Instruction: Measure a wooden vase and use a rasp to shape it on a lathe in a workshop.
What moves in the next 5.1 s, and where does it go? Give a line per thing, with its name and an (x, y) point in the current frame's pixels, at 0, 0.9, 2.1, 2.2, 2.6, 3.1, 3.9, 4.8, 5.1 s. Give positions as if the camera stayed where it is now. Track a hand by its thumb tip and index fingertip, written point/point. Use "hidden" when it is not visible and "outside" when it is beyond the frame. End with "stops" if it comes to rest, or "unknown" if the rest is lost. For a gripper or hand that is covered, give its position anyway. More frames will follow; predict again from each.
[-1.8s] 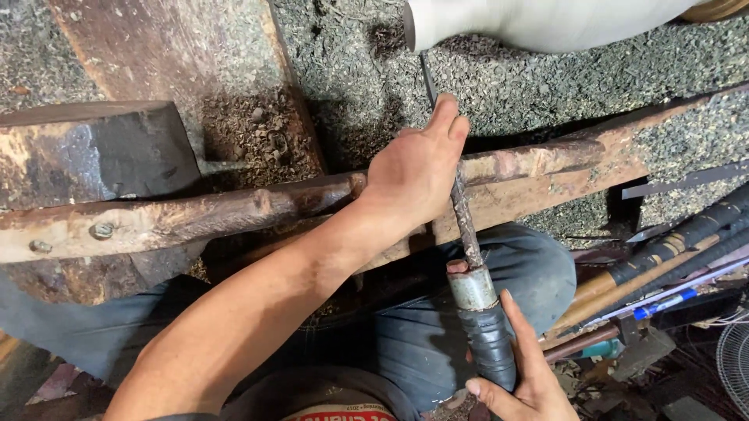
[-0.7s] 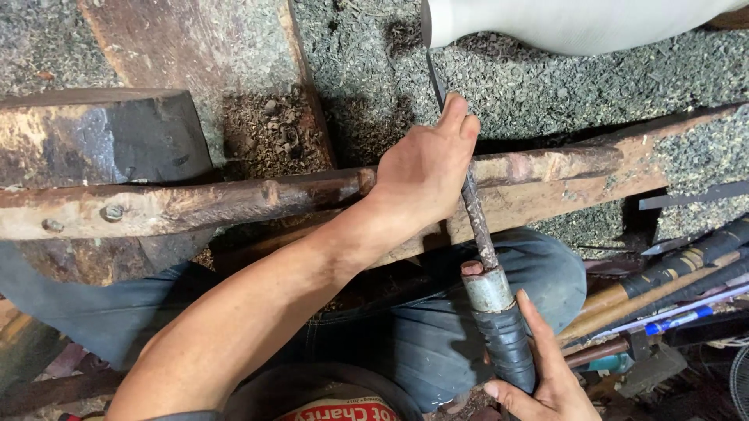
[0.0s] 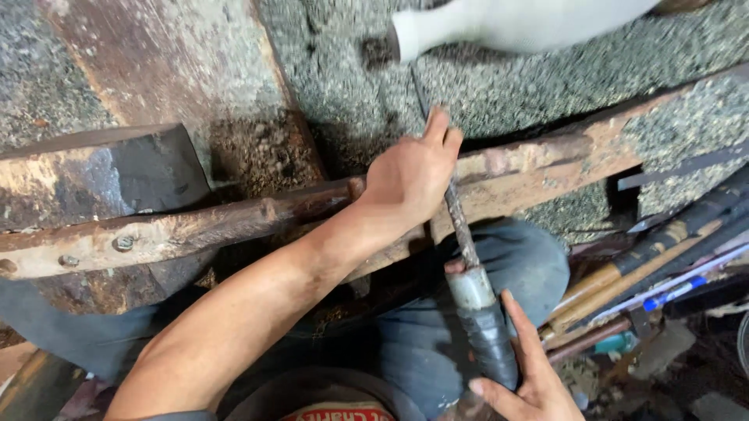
long turning chisel with black taped handle: (468, 255) (518, 221) (519, 220) (516, 220) (509, 229) (495, 234) (514, 223) (505, 229) (496, 233)
left hand: (427, 163)/(438, 138) (457, 144)/(453, 138) (460, 143)/(455, 134) (459, 143)/(454, 135) (458, 148)/(457, 133) (463, 139)/(464, 133) (457, 135)/(450, 130) (465, 138)/(460, 130) (468, 133)/(464, 124)
right hand: (476, 380)/(509, 293) (566, 346)/(563, 256) (565, 341)/(563, 253) (563, 345)/(563, 259) (535, 352)/(545, 260) (503, 364)/(527, 277) (561, 345)/(556, 257) (530, 355)/(541, 264) (511, 365)/(531, 277)

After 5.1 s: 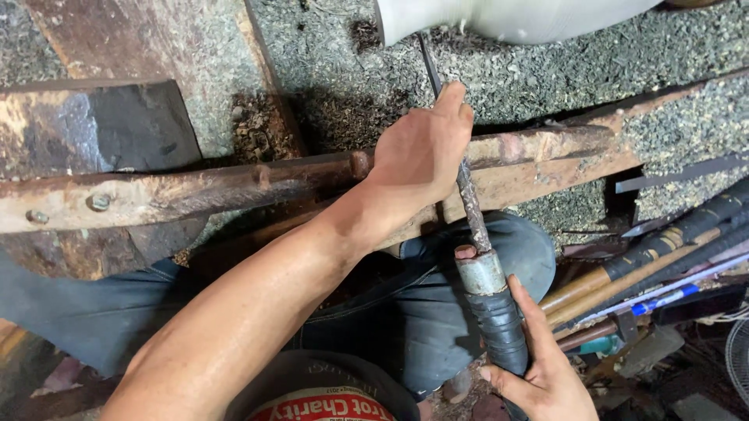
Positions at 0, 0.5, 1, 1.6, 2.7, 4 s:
long turning chisel with black taped handle: (480, 237) (473, 242) (490, 232) (506, 223) (478, 238) (464, 242)
left hand: (456, 131)/(452, 121) (459, 122)/(455, 122) (445, 129)/(442, 122) (436, 144)/(434, 128) (451, 129)/(452, 123) (454, 133)/(458, 118)
right hand: (487, 373)/(515, 284) (467, 377)/(504, 285) (513, 360)/(530, 267) (552, 348)/(549, 257) (481, 372)/(514, 283) (447, 377)/(492, 286)

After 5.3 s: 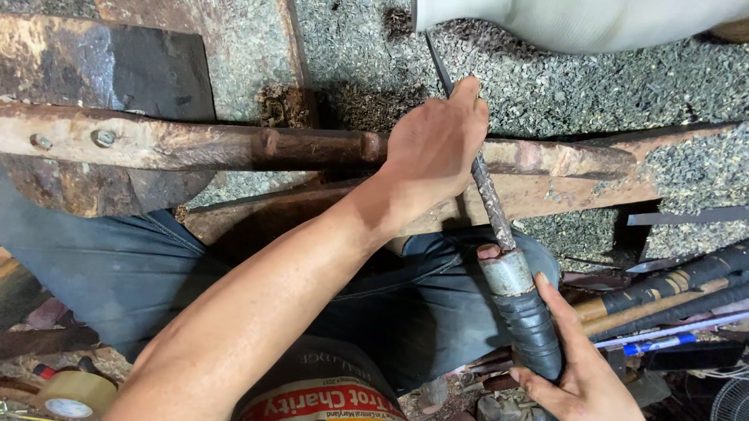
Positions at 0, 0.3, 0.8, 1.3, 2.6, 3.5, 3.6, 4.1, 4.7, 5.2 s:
long turning chisel with black taped handle: (504, 239) (509, 235) (509, 236) (495, 238) (461, 246) (508, 251) (509, 250) (513, 231) (512, 231) (506, 232)
left hand: (452, 136)/(458, 116) (453, 137)/(458, 115) (464, 128)/(459, 117) (479, 117)/(472, 122) (445, 148)/(483, 107) (437, 81)/(467, 7) (447, 165)/(492, 73) (449, 138)/(447, 108) (448, 140)/(451, 111) (447, 142)/(449, 114)
right hand: (524, 377)/(541, 286) (540, 374)/(550, 281) (536, 373)/(549, 282) (500, 373)/(532, 285) (410, 386)/(480, 308) (528, 361)/(540, 307) (523, 376)/(557, 295) (533, 366)/(555, 278) (534, 360)/(557, 280) (517, 364)/(546, 283)

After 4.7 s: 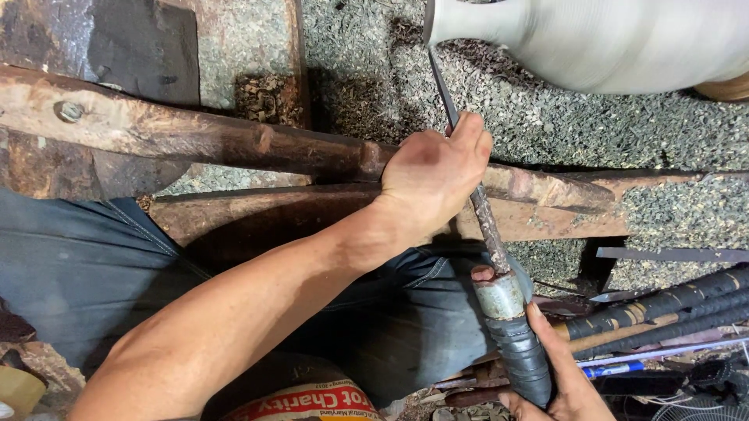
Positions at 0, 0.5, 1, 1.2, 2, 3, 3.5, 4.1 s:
long turning chisel with black taped handle: (499, 260) (492, 260) (482, 264) (478, 265) (459, 270) (478, 265) (473, 265) (455, 266)
left hand: (445, 161)/(452, 133) (443, 163)/(450, 136) (447, 161)/(456, 136) (453, 163)/(459, 138) (455, 172)/(475, 135) (445, 164)/(456, 139) (444, 160)/(459, 134) (455, 171)/(476, 137)
right hand: (506, 389)/(535, 311) (489, 392)/(524, 312) (468, 399)/(509, 312) (454, 402)/(504, 320) (411, 403)/(476, 324) (466, 401)/(501, 316) (447, 400)/(494, 317) (399, 405)/(467, 326)

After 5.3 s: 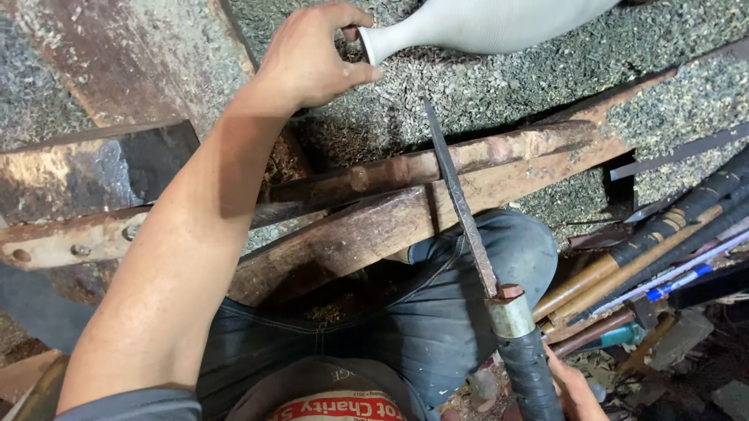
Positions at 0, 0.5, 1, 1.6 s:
long turning chisel with black taped handle: (488, 278) (482, 282) outside outside
white measuring tape strip: (669, 275) (669, 275) (669, 275) (608, 312)
left hand: (374, 78)/(367, 25) (406, 67)/(397, 33) unknown
right hand: (548, 352)/(534, 341) outside/(542, 353) outside outside

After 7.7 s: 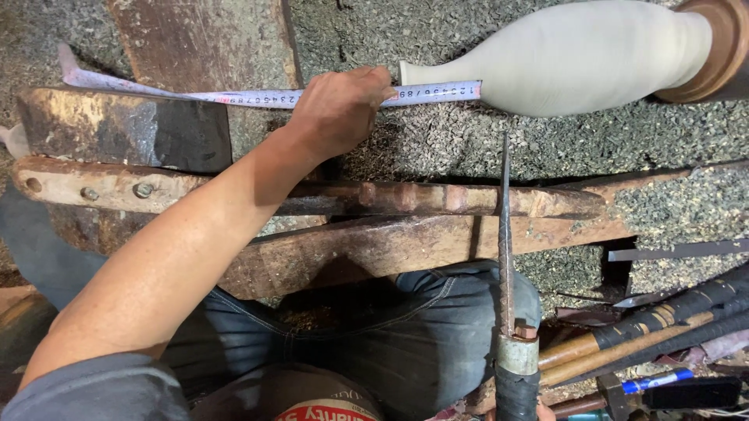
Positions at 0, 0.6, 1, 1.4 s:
left hand: (373, 82)/(377, 97) (377, 85)/(379, 98) (380, 92)/(373, 100) (390, 95)/(376, 97)

